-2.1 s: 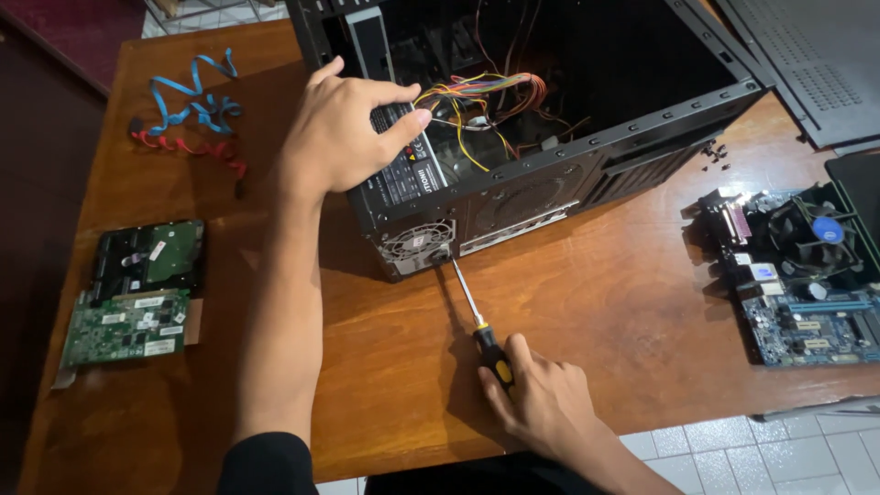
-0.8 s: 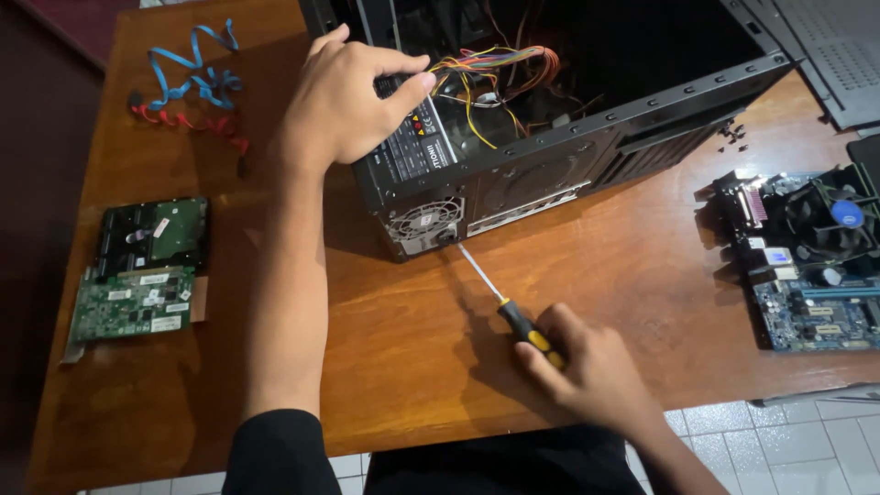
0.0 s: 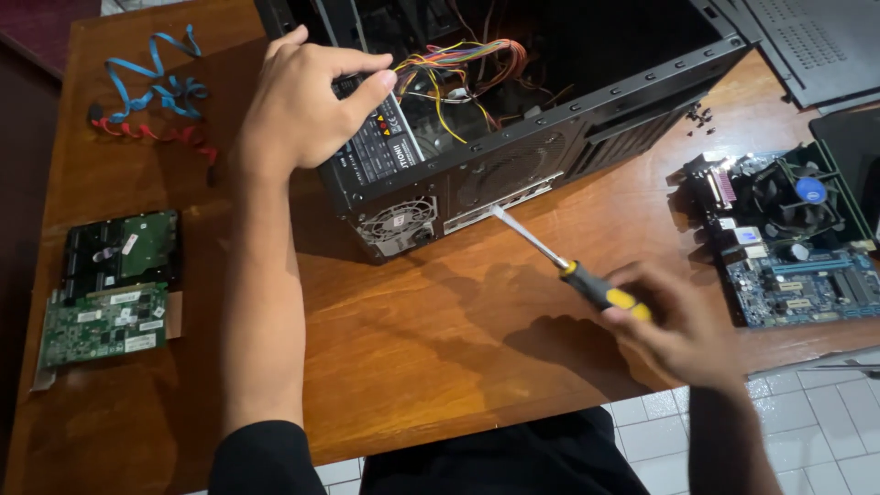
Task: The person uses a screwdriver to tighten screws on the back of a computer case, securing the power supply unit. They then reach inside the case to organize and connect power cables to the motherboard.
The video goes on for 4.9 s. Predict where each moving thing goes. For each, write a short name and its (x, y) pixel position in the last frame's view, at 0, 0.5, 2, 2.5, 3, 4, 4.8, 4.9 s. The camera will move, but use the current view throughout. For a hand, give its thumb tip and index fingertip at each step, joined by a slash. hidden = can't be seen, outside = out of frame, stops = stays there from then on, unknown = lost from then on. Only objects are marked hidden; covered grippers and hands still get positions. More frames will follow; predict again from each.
black and yellow screwdriver: (576, 275) outside (787, 102) (745, 220) (532, 266) (599, 203) (556, 224) (556, 230)
small black screw: hidden hidden hidden hidden hidden (468, 278) (454, 269) (452, 268)
left hand: (390, 76)/(392, 63) (391, 75)/(395, 64) (390, 75)/(394, 65) (390, 75)/(392, 62) (391, 77)/(392, 64) (476, 314)/(476, 306) (450, 263)/(458, 262) (448, 260)/(455, 260)
right hand: (603, 317)/(599, 297) outside (738, 102)/(746, 111) (685, 206)/(698, 186) (504, 277)/(497, 273) (632, 157)/(598, 174) (574, 214)/(565, 198) (575, 221)/(567, 202)

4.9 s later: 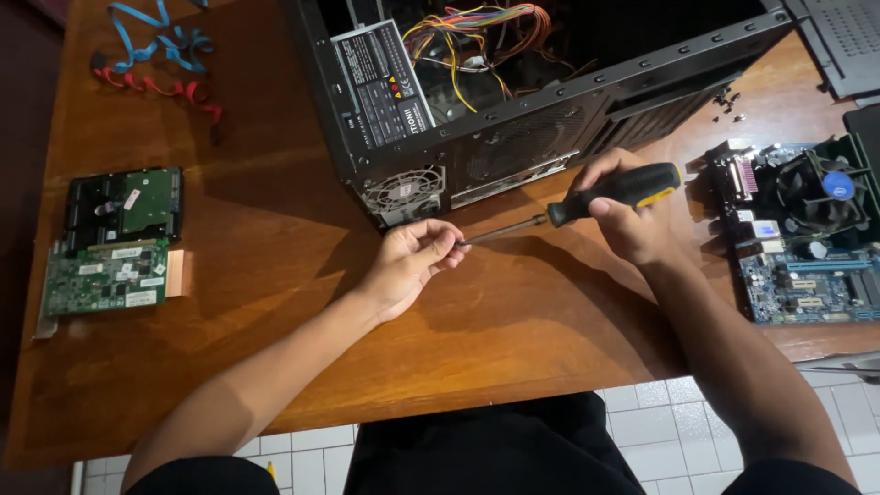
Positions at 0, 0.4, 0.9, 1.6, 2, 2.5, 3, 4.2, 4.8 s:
black and yellow screwdriver: (568, 210) (562, 214) (555, 221) (517, 236) (476, 301) (429, 320) (420, 316) (417, 316) (409, 317)
small black screw: (458, 243) (456, 237) (452, 235) (415, 231) (396, 251) (381, 232) stops
left hand: (454, 235)/(462, 236) (451, 230)/(459, 228) (448, 228)/(457, 226) (407, 222)/(418, 225) (393, 247)/(397, 246) (384, 237)/(401, 238) (384, 230)/(405, 228) (400, 251)/(405, 258) (402, 250)/(394, 256)
right hand: (589, 202)/(582, 183) (579, 209)/(578, 188) (567, 225)/(570, 199) (552, 258)/(557, 226) (513, 352)/(534, 321) (441, 404)/(466, 354) (424, 402)/(453, 351) (415, 387)/(442, 353) (410, 407)/(436, 357)

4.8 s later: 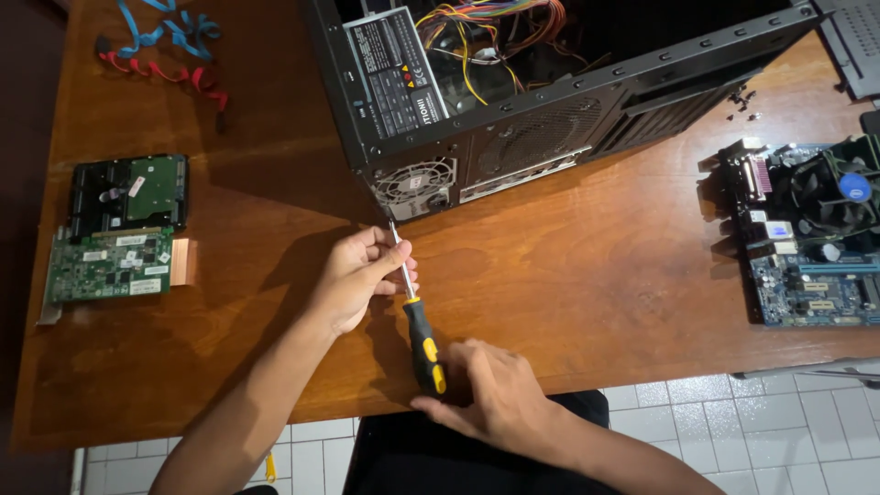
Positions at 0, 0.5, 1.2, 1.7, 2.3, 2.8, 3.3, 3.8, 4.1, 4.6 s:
black and yellow screwdriver: (415, 313) (417, 312) (419, 310) (427, 311) (432, 308) (428, 310) (423, 312) (433, 305) stops
left hand: (409, 246)/(401, 252) (402, 244)/(408, 241) (401, 246)/(418, 233) (407, 245)/(410, 243) (405, 245)/(410, 242) (347, 221)/(357, 239) (322, 55)/(354, 53) (373, 76)/(411, 85) (375, 80)/(412, 87) (365, 71)/(411, 85)
right hand: (416, 404)/(443, 354) (429, 395)/(444, 348) (434, 378)/(445, 349) (422, 386)/(455, 345) (424, 388)/(456, 328) (428, 374)/(459, 340) (441, 358)/(453, 332) (436, 380)/(456, 336) (441, 359)/(462, 340) (430, 359)/(452, 343)

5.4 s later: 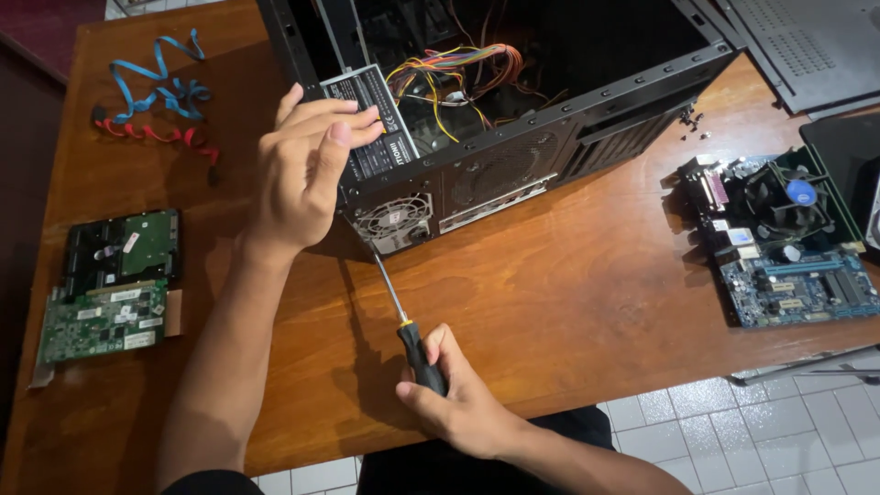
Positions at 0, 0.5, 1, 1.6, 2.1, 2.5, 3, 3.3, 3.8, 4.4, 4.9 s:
left hand: (339, 128)/(382, 137) (351, 127)/(383, 133) (361, 88)/(361, 64) (380, 104)/(355, 71) (382, 107)/(354, 73) (377, 103)/(358, 76) (373, 100)/(358, 77) (377, 103)/(358, 80) stops
right hand: (401, 382)/(434, 369) (406, 407)/(425, 364) (417, 385)/(436, 346) (415, 388)/(439, 356) (414, 381)/(429, 357) (411, 387)/(434, 352) (408, 380)/(433, 365) (412, 378)/(433, 358) (422, 370)/(442, 351) (420, 369)/(434, 356) (421, 361)/(441, 357)

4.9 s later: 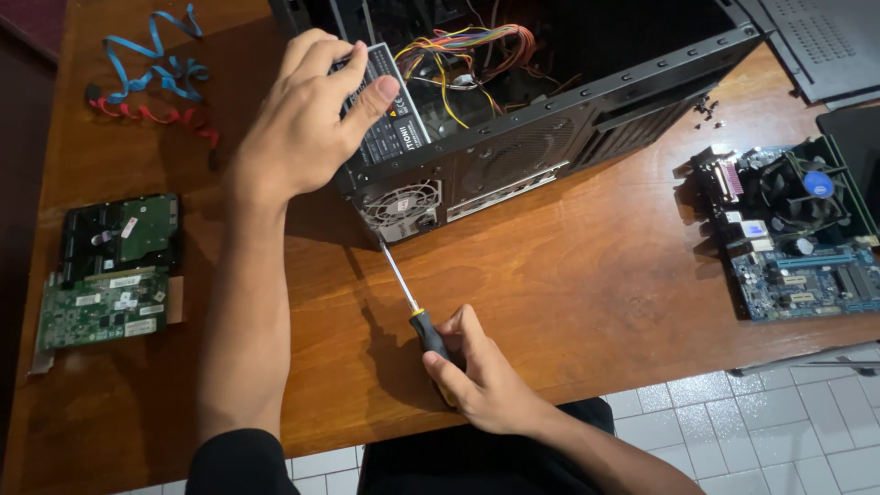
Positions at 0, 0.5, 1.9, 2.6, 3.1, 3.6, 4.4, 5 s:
black and yellow screwdriver: (421, 323) (456, 327) (423, 312) (408, 318) (420, 319) (521, 281) (501, 280) (489, 285)
left hand: (391, 89)/(364, 62) (385, 83)/(365, 60) (388, 80)/(367, 62) (397, 91)/(367, 64) (394, 89)/(366, 63) (390, 89)/(363, 62) (392, 88)/(364, 59) (402, 106)/(370, 66)
right hand: (428, 352)/(448, 348) (465, 364)/(485, 351) (424, 354)/(408, 363) (418, 335)/(403, 369) (434, 344)/(403, 344) (535, 330)/(570, 306) (512, 323)/(522, 312) (492, 349)/(517, 326)

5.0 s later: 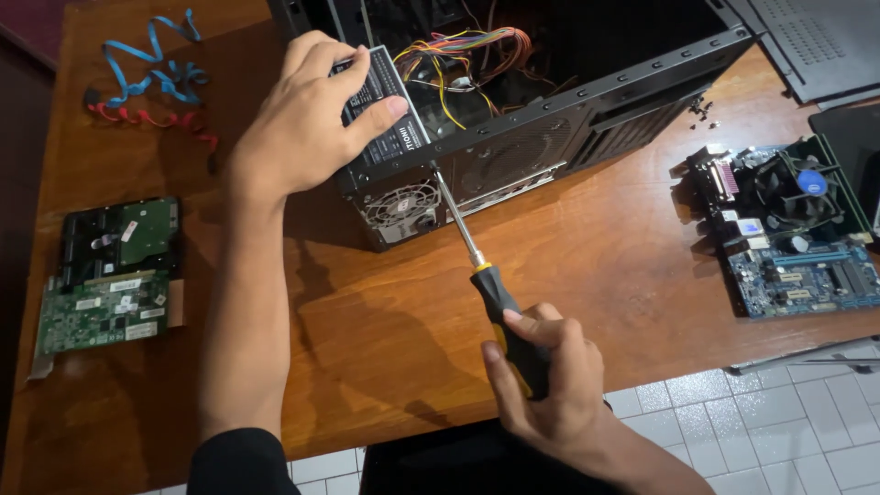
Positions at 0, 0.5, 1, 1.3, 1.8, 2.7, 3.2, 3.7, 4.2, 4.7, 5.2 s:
black and yellow screwdriver: (487, 282) (494, 279) (490, 281) (498, 276) (493, 299) (484, 298) (479, 300) (480, 300) (484, 294) (437, 317) (440, 316)
left hand: (400, 106)/(367, 67) (396, 100)/(365, 60) (392, 95)/(365, 69) (391, 92)/(364, 61) (385, 87)/(367, 63) (385, 86)/(367, 63) (389, 89)/(367, 67) (398, 99)/(368, 67) (391, 93)/(367, 61) stops
right hand: (490, 346)/(515, 322) (503, 343)/(527, 315) (498, 345)/(519, 320) (510, 341)/(529, 319) (502, 354)/(498, 329) (490, 342)/(490, 326) (483, 339)/(497, 326) (489, 338)/(500, 327) (494, 344)/(504, 320) (454, 359)/(466, 341) (454, 357)/(467, 333)

